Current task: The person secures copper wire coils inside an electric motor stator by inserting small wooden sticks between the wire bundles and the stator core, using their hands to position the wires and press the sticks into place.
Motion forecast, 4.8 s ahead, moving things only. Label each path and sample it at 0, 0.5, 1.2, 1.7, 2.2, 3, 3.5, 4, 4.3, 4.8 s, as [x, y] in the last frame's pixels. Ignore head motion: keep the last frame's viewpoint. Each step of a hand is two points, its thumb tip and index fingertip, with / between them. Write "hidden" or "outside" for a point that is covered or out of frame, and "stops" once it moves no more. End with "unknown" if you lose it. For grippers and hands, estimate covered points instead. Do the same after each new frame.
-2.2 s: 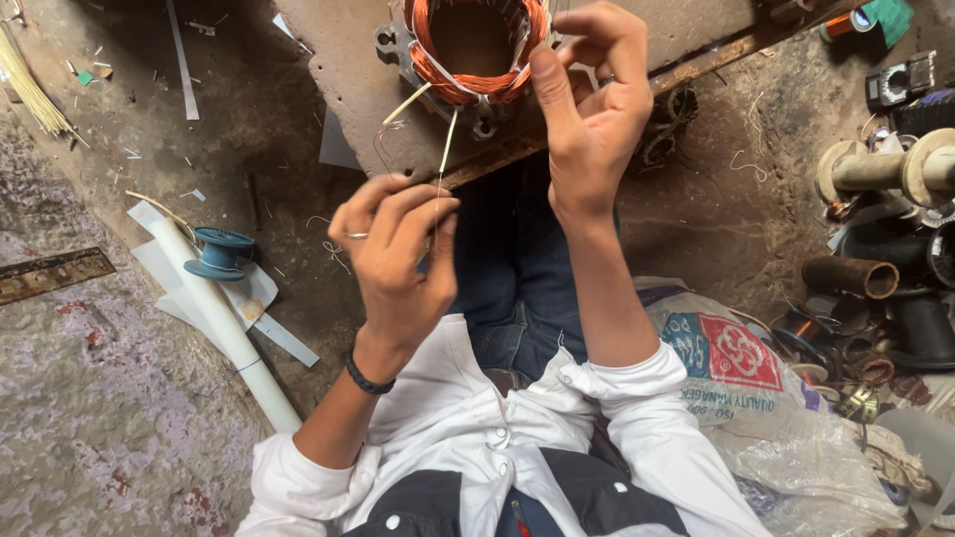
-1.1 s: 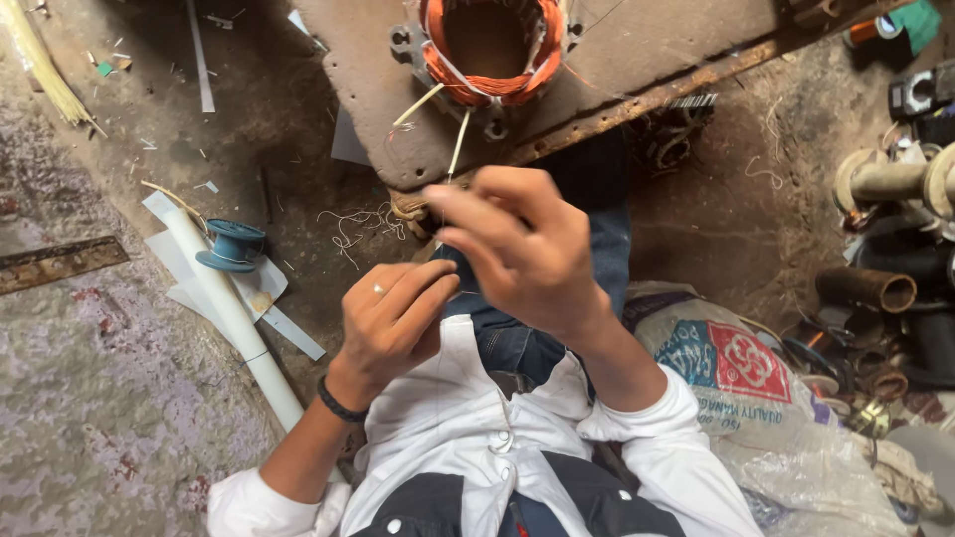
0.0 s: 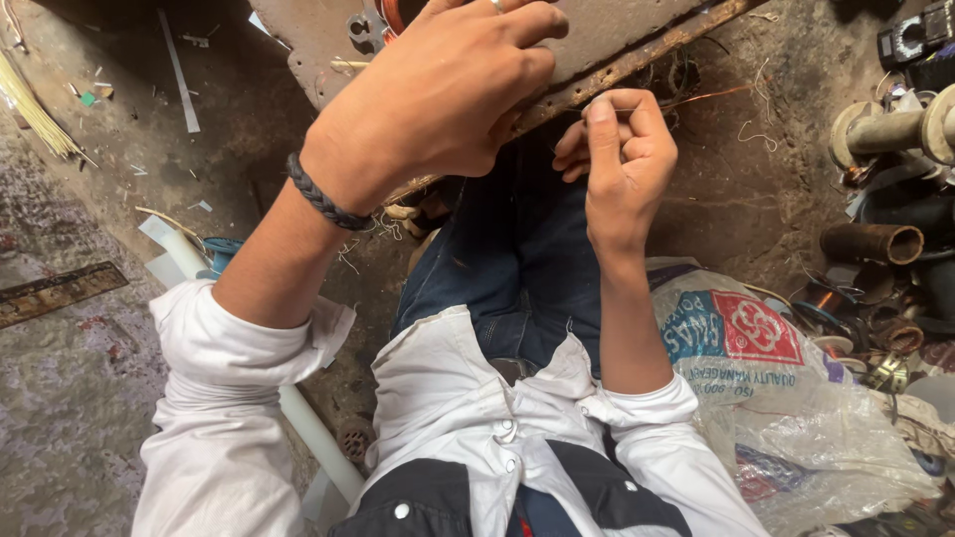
left hand: [499, 117]/[517, 86] [516, 116]/[524, 100] [517, 127]/[522, 119] [509, 131]/[509, 123] [502, 138]/[511, 124] [495, 139]/[514, 121] [494, 140]/[497, 135] [495, 133]/[504, 125] [499, 143]/[508, 124] [501, 140]/[499, 129]
right hand: [601, 105]/[589, 114] [546, 174]/[606, 136] [536, 119]/[544, 117] [543, 129]/[546, 124] [541, 134]/[545, 127] [537, 141]/[542, 143] [531, 151]/[538, 154] [626, 133]/[624, 131] [574, 156]/[593, 125] [517, 158]/[521, 145]

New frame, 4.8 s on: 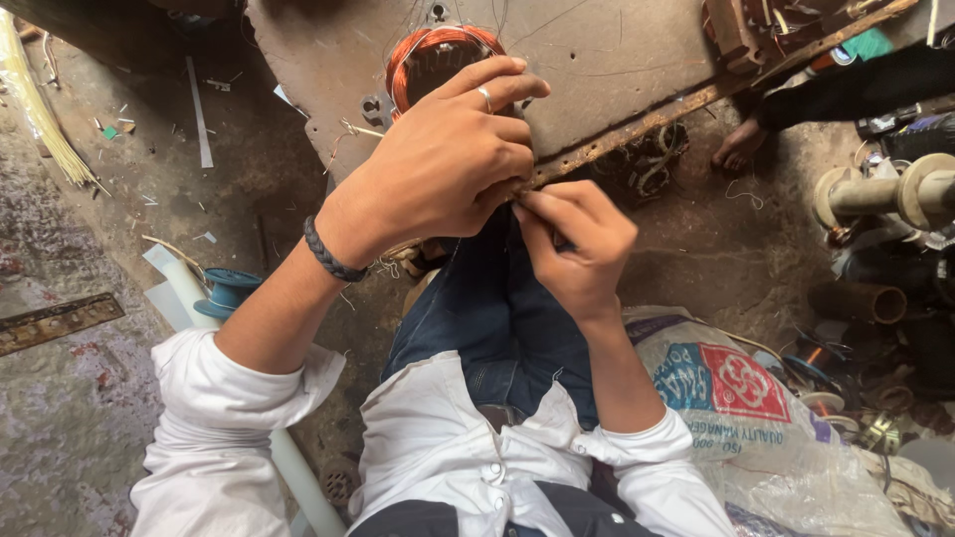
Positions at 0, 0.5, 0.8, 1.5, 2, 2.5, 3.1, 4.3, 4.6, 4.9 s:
motor stator with copper coils: [445, 81] [445, 81] [445, 81] [445, 81] [445, 81] [483, 110] [488, 104] [491, 110] [489, 113] [494, 100]
thin cream stick-like sleeve: hidden hidden hidden hidden [465, 151] [444, 162] [440, 158] [514, 167] [511, 170] [512, 151]
left hand: [509, 189]/[507, 179] [518, 185]/[507, 179] [521, 186]/[507, 178] [503, 191]/[524, 176] [454, 235]/[451, 195] [426, 215]/[458, 173] [431, 204]/[453, 170] [458, 196]/[480, 171] [455, 194]/[483, 170] [444, 210]/[448, 178]
right hand: [523, 205]/[527, 194] [528, 202]/[532, 196] [554, 176]/[560, 179] [493, 280]/[496, 257] [553, 112]/[541, 49] [514, 221]/[517, 196] [496, 206]/[490, 214] [530, 162]/[530, 158] [515, 164]/[549, 142] [587, 61]/[591, 51]

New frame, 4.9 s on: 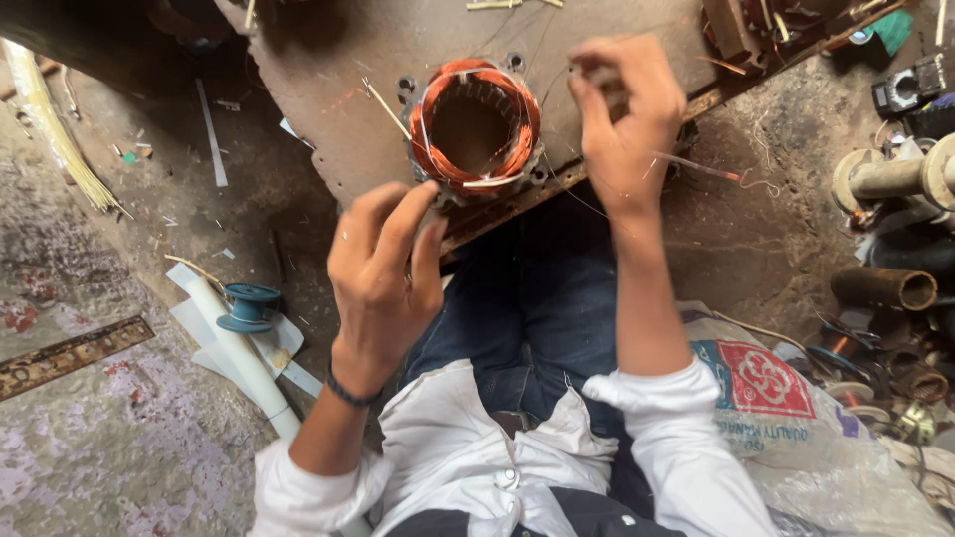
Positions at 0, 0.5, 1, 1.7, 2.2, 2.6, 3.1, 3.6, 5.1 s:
thin cream stick-like sleeve: hidden hidden hidden [613, 276] [605, 276] [609, 278] [606, 280] [606, 288] [500, 298]
left hand: [438, 222]/[437, 191] [440, 255]/[449, 236] [486, 260]/[487, 250] [543, 278]/[540, 271] [545, 277]/[544, 273] [548, 278]/[547, 273] [554, 280]/[555, 264] [549, 285]/[531, 256] [530, 349]/[535, 333]
right hand: [573, 66]/[575, 57] outside [629, 147]/[630, 144] [611, 269]/[635, 260] [607, 271]/[628, 262] [611, 269]/[632, 263] [606, 275]/[626, 270] [599, 273]/[624, 278] [506, 307]/[521, 297]

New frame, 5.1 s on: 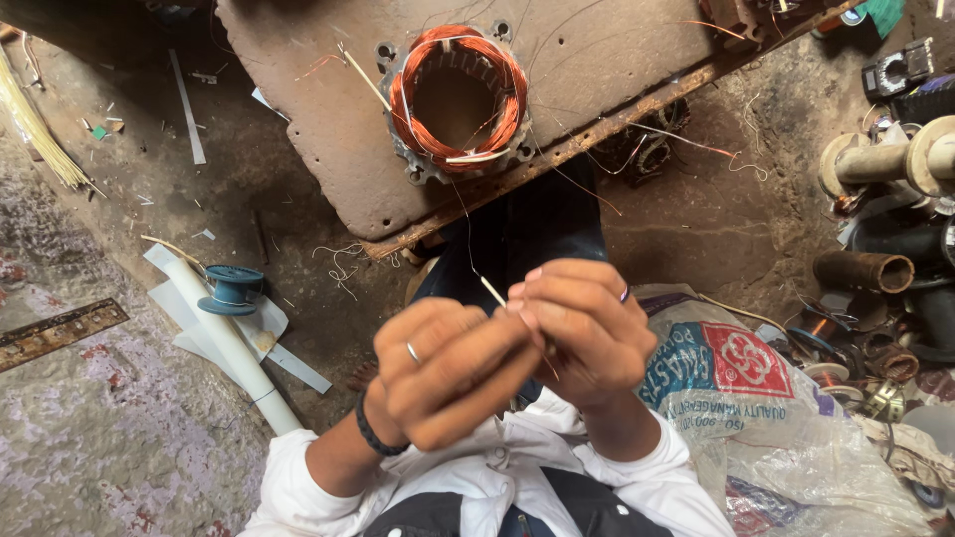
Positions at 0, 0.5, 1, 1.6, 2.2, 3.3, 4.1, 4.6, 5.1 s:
motor stator with copper coils: [457, 103] [457, 103] [459, 120] [460, 128] [454, 118] stops
thin cream stick-like sleeve: [500, 298] [468, 209] [463, 220] [463, 220] hidden hidden hidden hidden hidden
left hand: [530, 352]/[537, 337] [530, 416]/[527, 394] [446, 201]/[407, 181] [449, 207]/[410, 199] [522, 245]/[532, 208] [526, 202]/[538, 192] [522, 202]/[533, 188] [517, 218]/[531, 200] [516, 218]/[530, 197]
right hand: [506, 307]/[521, 298] [477, 216]/[480, 208] [528, 125]/[540, 115] [682, 238]/[698, 229] [600, 180]/[592, 178] [546, 202]/[558, 187] [552, 202]/[559, 200] [552, 216]/[556, 218] [550, 212]/[557, 213]

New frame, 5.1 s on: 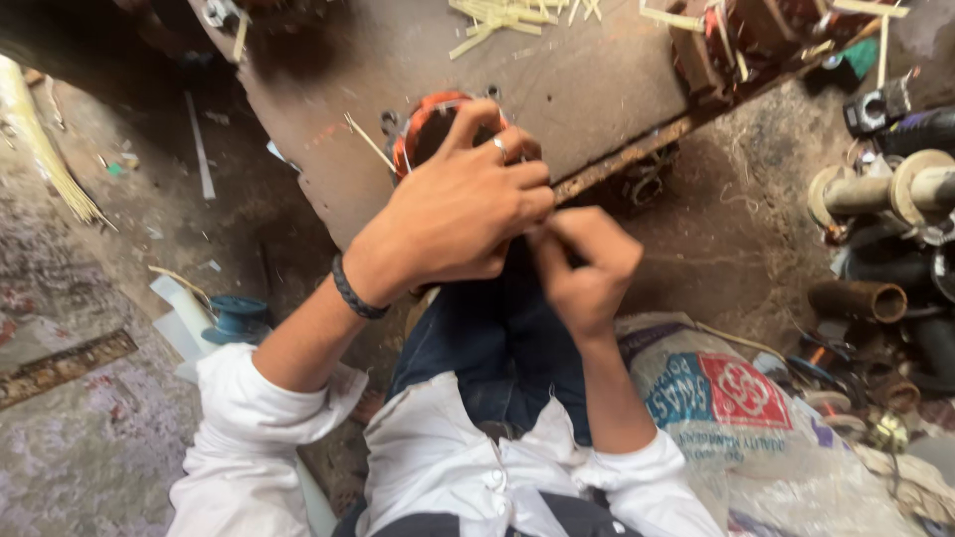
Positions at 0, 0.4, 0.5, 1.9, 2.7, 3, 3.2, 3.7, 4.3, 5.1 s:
left hand: [509, 238]/[522, 217] [510, 240]/[522, 224] [509, 240]/[522, 221] [512, 230]/[521, 211] [508, 234]/[509, 230] [511, 239]/[511, 231] [512, 241]/[510, 239] [509, 234]/[510, 232] [509, 239]/[509, 234] [435, 261]/[438, 235]
right hand: [542, 231]/[548, 232] [543, 239]/[547, 239] [541, 241]/[545, 241] [535, 237]/[542, 240] [543, 228]/[546, 226] [543, 238]/[548, 243] [543, 237]/[546, 237] [537, 233]/[543, 234] [529, 242]/[533, 234] [545, 209]/[534, 235]

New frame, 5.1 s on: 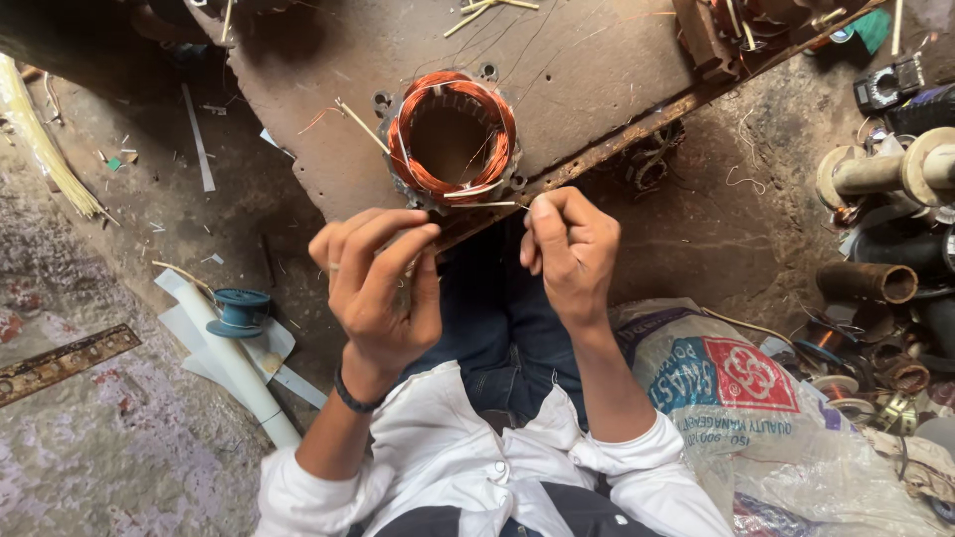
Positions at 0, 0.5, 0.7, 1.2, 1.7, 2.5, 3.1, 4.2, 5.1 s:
thin cream stick-like sleeve: [483, 204] [463, 215] [442, 214] [452, 227] [446, 234] [465, 228] [462, 212] hidden hidden
left hand: [430, 255]/[431, 230] [436, 268]/[394, 204] [398, 228]/[410, 195] [426, 221]/[437, 207] [425, 237]/[433, 215] [441, 243]/[460, 219] [453, 235]/[464, 214] [446, 231]/[454, 216] [480, 212]/[437, 94]
right hand: [542, 200]/[532, 226] [509, 234]/[511, 202] [493, 251]/[497, 232] [488, 240]/[507, 212] [446, 230]/[533, 124] [450, 230]/[537, 138] [475, 237]/[485, 212] [489, 201]/[542, 102] [443, 181]/[498, 86]

